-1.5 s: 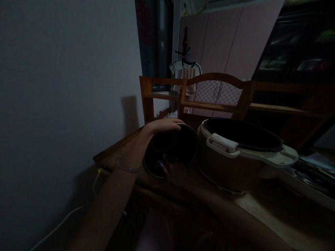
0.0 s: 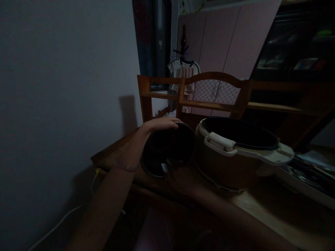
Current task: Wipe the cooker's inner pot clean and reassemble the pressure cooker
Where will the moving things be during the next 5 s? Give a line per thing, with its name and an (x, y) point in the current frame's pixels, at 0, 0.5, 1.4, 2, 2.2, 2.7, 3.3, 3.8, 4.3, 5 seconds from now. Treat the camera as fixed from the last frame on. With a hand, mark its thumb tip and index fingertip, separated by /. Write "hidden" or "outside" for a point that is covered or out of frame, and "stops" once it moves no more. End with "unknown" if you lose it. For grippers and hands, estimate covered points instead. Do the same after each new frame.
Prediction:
white wiping tissue: (165, 167) (166, 171) (164, 167) (163, 163) (162, 164) (164, 169) (169, 175) (181, 154) (171, 169) (182, 149)
right hand: (166, 172)/(166, 164) (166, 174)/(169, 177) (166, 170)/(168, 168) (166, 167)/(163, 165) (167, 169)/(164, 166) (167, 174)/(167, 169) (171, 178)/(167, 170) (183, 158)/(180, 153) (174, 176)/(170, 169) (186, 158)/(182, 158)

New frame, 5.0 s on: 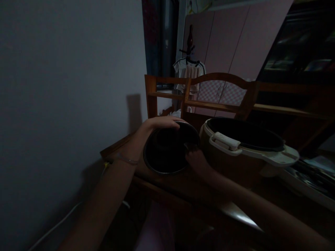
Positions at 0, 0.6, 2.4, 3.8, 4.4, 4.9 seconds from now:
white wiping tissue: (187, 148) (182, 158) (176, 162) (184, 154) (166, 164) (163, 173)
right hand: (190, 157)/(186, 156) (184, 167)/(185, 168) (180, 173)/(177, 170) (186, 162)/(181, 153) (171, 172)/(164, 164) (167, 175)/(158, 168)

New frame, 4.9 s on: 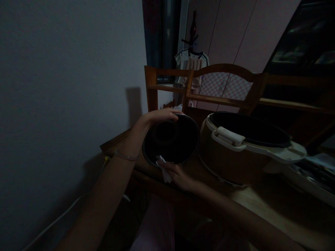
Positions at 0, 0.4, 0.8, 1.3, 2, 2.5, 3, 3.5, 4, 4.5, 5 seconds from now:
black inner pot: (171, 140) (170, 141) (170, 141) (173, 142) (176, 142) (175, 140) (174, 138) (171, 137) (169, 135) stops
white wiping tissue: (163, 167) (172, 169) (182, 157) (175, 158) (174, 161) (173, 161) (173, 162) (162, 166) (152, 160) (157, 164) (164, 164)
left hand: (176, 122)/(187, 118) (175, 122)/(186, 118) (175, 121)/(187, 118) (182, 123)/(192, 121) (184, 123)/(194, 121) (186, 122)/(194, 118) (183, 119)/(191, 117) (179, 118)/(188, 116) (174, 115)/(181, 112) (169, 116)/(177, 111) (171, 115)/(179, 111)
right hand: (167, 169)/(158, 163) (179, 173)/(169, 163) (186, 160)/(181, 151) (177, 167)/(174, 162) (175, 169)/(171, 159) (175, 169)/(171, 158) (175, 169)/(171, 160) (166, 172)/(160, 160) (156, 165)/(151, 153) (160, 171)/(156, 158) (168, 170)/(163, 159)

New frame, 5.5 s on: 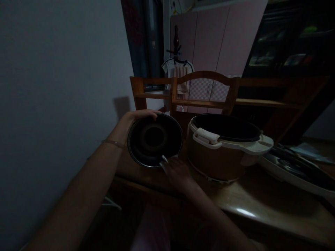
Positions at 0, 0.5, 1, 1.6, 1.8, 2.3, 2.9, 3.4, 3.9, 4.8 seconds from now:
black inner pot: (155, 139) (159, 141) (161, 142) (160, 143) (160, 142) (159, 142) (150, 153) (153, 149) (153, 149) (161, 148)
white wiping tissue: (164, 163) (172, 156) (170, 156) (153, 163) (152, 165) (151, 164) (127, 169) (129, 158) (125, 160) (169, 164)
left hand: (155, 120)/(165, 116) (160, 121)/(170, 119) (165, 122)/(172, 122) (166, 125)/(174, 123) (165, 124)/(174, 122) (162, 124)/(171, 121) (164, 133)/(173, 134) (162, 127)/(167, 125) (163, 128)/(169, 126) (172, 129)/(177, 129)
right hand: (168, 169)/(162, 163) (175, 162)/(170, 155) (173, 159)/(171, 159) (155, 167)/(150, 165) (154, 169)/(149, 166) (153, 173)/(148, 164) (127, 183)/(123, 168) (124, 167)/(121, 159) (121, 168)/(121, 157) (165, 171)/(167, 163)

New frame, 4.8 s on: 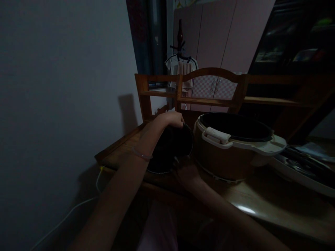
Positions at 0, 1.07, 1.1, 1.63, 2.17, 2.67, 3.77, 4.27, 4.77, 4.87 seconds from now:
black inner pot: (169, 146) (164, 145) (164, 145) (164, 144) (165, 145) (163, 145) stops
white wiping tissue: (176, 162) (176, 150) (176, 150) (173, 153) (170, 157) (166, 160) (153, 161) (149, 164) stops
left hand: (180, 128)/(184, 127) (173, 126)/(178, 124) (173, 125)/(178, 124) (172, 125)/(176, 123) (175, 126)/(179, 125) (173, 126)/(178, 125) (175, 127)/(179, 125) (172, 125)/(176, 124) stops
right hand: (172, 170)/(173, 162) (179, 157)/(177, 158) (179, 157)/(177, 158) (175, 160)/(172, 155) (172, 166)/(169, 160) (169, 169)/(165, 162) (156, 167)/(150, 161) (153, 168)/(147, 160) (155, 167)/(149, 159) (154, 166)/(150, 159)

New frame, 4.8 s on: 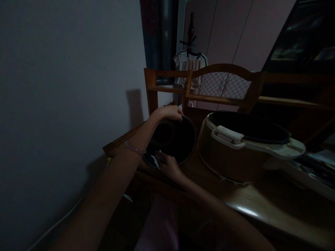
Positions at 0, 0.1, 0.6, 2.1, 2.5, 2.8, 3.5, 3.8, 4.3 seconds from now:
black inner pot: (169, 141) (169, 141) (170, 141) (171, 140) (171, 140) (170, 140) (166, 140) (163, 140) (159, 142)
white wiping tissue: (156, 159) (157, 159) (157, 160) (157, 161) (157, 161) (155, 160) (152, 161) (152, 164) (140, 166)
left hand: (179, 121)/(182, 121) (180, 121)/(183, 120) (180, 121)/(184, 121) (180, 121)/(183, 121) (182, 121)/(184, 122) (180, 121)/(184, 122) (172, 119)/(179, 119) (168, 118)/(175, 117) (173, 122)/(182, 122)
right hand: (160, 162)/(155, 154) (159, 161)/(156, 154) (159, 160)/(156, 156) (160, 161)/(156, 155) (160, 160)/(157, 156) (157, 160)/(154, 155) (150, 170)/(152, 156) (156, 167)/(151, 157) (145, 170)/(140, 156)

